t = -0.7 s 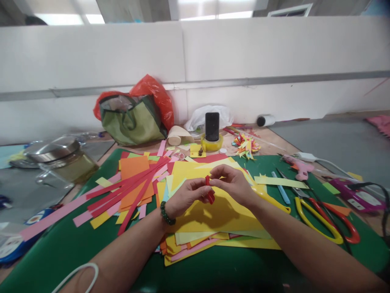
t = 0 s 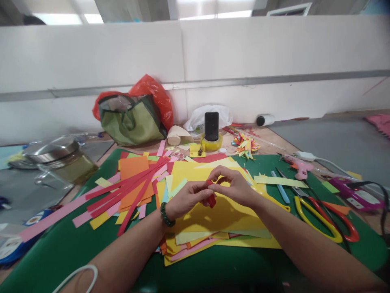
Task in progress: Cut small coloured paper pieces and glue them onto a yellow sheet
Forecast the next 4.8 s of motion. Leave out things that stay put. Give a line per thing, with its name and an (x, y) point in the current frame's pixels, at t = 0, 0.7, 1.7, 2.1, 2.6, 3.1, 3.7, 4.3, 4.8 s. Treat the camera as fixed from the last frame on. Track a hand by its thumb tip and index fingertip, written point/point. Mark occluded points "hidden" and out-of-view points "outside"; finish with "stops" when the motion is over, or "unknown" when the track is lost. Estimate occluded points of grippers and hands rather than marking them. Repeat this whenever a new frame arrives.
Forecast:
red paper strip: (211, 194) (198, 199) (204, 194) (204, 196) (202, 195) (197, 197) (199, 192) (210, 195) (206, 199)
left hand: (216, 190)/(214, 201) (209, 178)/(210, 187) (215, 188)/(214, 197) (212, 196)/(212, 196) (212, 189)/(212, 195) (201, 187)/(207, 177) (200, 187)/(203, 173) (212, 189)/(208, 168) (211, 193)/(212, 178)
right hand: (209, 185)/(210, 183) (213, 187)/(215, 188) (216, 173)/(220, 171) (216, 175)/(219, 175) (215, 173)/(220, 173) (206, 202)/(199, 207) (204, 202)/(201, 205) (205, 187)/(208, 192) (205, 184)/(211, 191)

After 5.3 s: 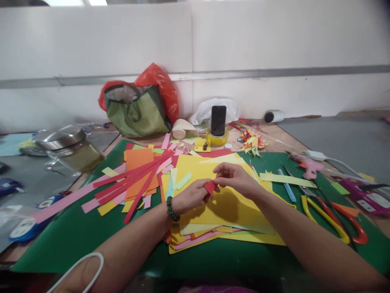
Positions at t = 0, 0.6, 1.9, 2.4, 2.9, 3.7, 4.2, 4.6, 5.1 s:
red paper strip: (209, 189) (206, 170) (211, 188) (213, 189) (207, 183) (204, 187) (201, 178) (204, 182) (209, 205)
left hand: (217, 188)/(217, 191) (209, 168)/(211, 161) (218, 175)/(217, 187) (219, 177)/(217, 191) (213, 171)/(214, 181) (206, 171)/(206, 175) (205, 168)/(205, 174) (209, 168)/(211, 177) (222, 179)/(222, 193)
right hand: (213, 180)/(216, 172) (216, 170)/(220, 168) (213, 175)/(212, 177) (212, 176)/(213, 179) (218, 172)/(214, 171) (206, 193)/(202, 197) (204, 193)/(203, 195) (209, 184)/(208, 188) (212, 174)/(216, 180)

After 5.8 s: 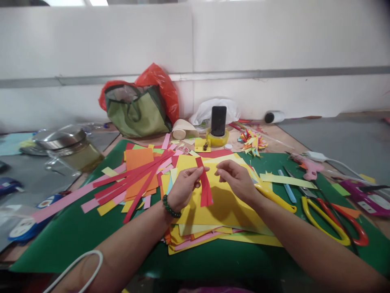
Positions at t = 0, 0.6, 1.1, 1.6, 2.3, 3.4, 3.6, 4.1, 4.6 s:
red paper strip: (205, 183) (207, 182) (208, 185) (208, 185) (206, 187) (207, 184) (206, 177) (210, 176) (209, 176)
left hand: (208, 168)/(212, 172) (207, 169)/(211, 175) (209, 171)/(211, 175) (209, 170)/(211, 171) (206, 168)/(209, 170) (210, 171)/(212, 173) (209, 170)/(212, 172) (212, 177)/(209, 188) (211, 178)/(207, 189)
right hand: (215, 170)/(216, 170) (206, 195)/(206, 193) (202, 183)/(209, 191) (203, 182)/(205, 194) (213, 176)/(211, 178) (210, 189)/(205, 194) (208, 187)/(207, 190) (207, 185)/(213, 188) (207, 186)/(210, 188)

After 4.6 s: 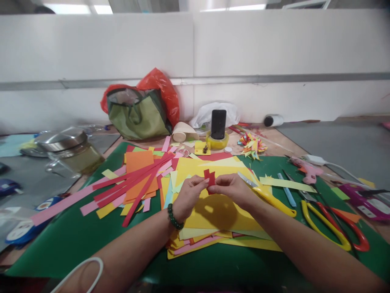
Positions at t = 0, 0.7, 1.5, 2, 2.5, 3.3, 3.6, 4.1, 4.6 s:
red paper strip: (210, 179) (212, 187) (207, 179) (207, 176) (211, 190) (195, 167) (198, 167) (208, 171) (209, 172)
yellow utility knife: (267, 195) (267, 195) (267, 195) (267, 195) (267, 195) (254, 186) (245, 199) (243, 203) (241, 203)
left hand: (212, 181)/(208, 192) (212, 176)/(208, 188) (207, 171)/(206, 172) (204, 170)/(203, 170) (210, 192)/(213, 198) (198, 165)/(203, 168) (201, 167)/(207, 169) (210, 173)/(204, 182) (213, 174)/(206, 184)
right hand: (207, 189)/(210, 191) (210, 193)/(215, 196) (207, 186)/(212, 190) (210, 181)/(219, 178) (215, 191)/(209, 186) (236, 174)/(240, 178) (220, 179)/(221, 186) (217, 189)/(223, 200) (215, 188)/(222, 198)

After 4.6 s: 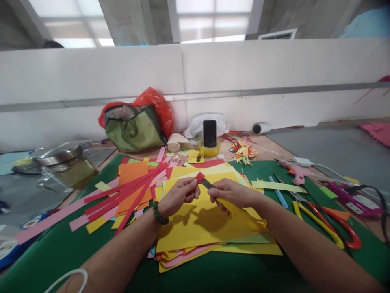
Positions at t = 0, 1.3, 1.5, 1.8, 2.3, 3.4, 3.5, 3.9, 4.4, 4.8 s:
red paper strip: (199, 177) (199, 176) (196, 175) (192, 171) (196, 173) (201, 177) (202, 177) (167, 163) (172, 201) (170, 201)
yellow utility knife: (232, 207) (232, 209) (230, 207) (234, 210) (233, 211) (230, 218) (233, 219) (232, 189) (227, 192) (221, 194)
left hand: (202, 178)/(198, 189) (200, 178)/(197, 189) (197, 176)/(199, 184) (183, 180)/(194, 168) (182, 181)/(195, 167) (187, 184)/(203, 166) (185, 183)/(200, 166) (170, 167)/(175, 170) (177, 192)/(172, 196) (148, 175)/(145, 173)
right hand: (205, 193)/(213, 203) (204, 191)/(211, 202) (204, 193)/(214, 203) (209, 191)/(216, 205) (205, 190)/(212, 206) (203, 182)/(206, 197) (206, 180)/(210, 194) (216, 179)/(222, 185) (222, 188)/(226, 188) (215, 193)/(224, 187)

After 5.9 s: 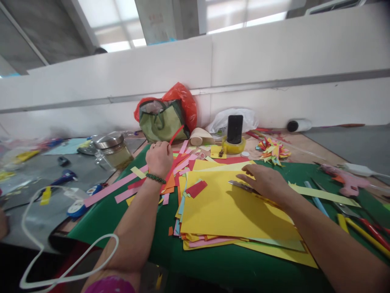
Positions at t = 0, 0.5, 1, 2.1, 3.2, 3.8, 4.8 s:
long red paper strip: (174, 137) (229, 190) (236, 179) (207, 187) (200, 185) (199, 184) (197, 176)
left hand: (169, 146)/(169, 148) (241, 187)/(232, 194) (233, 187)/(230, 196) (215, 171)/(213, 178) (200, 193)/(198, 185) (198, 191)/(197, 187) (196, 185)/(195, 183)
right hand: (239, 174)/(243, 174) (232, 173)/(230, 178) (254, 153)/(250, 155) (226, 184)/(223, 187) (228, 188)/(225, 192) (215, 207)/(207, 195) (213, 203)/(210, 190)

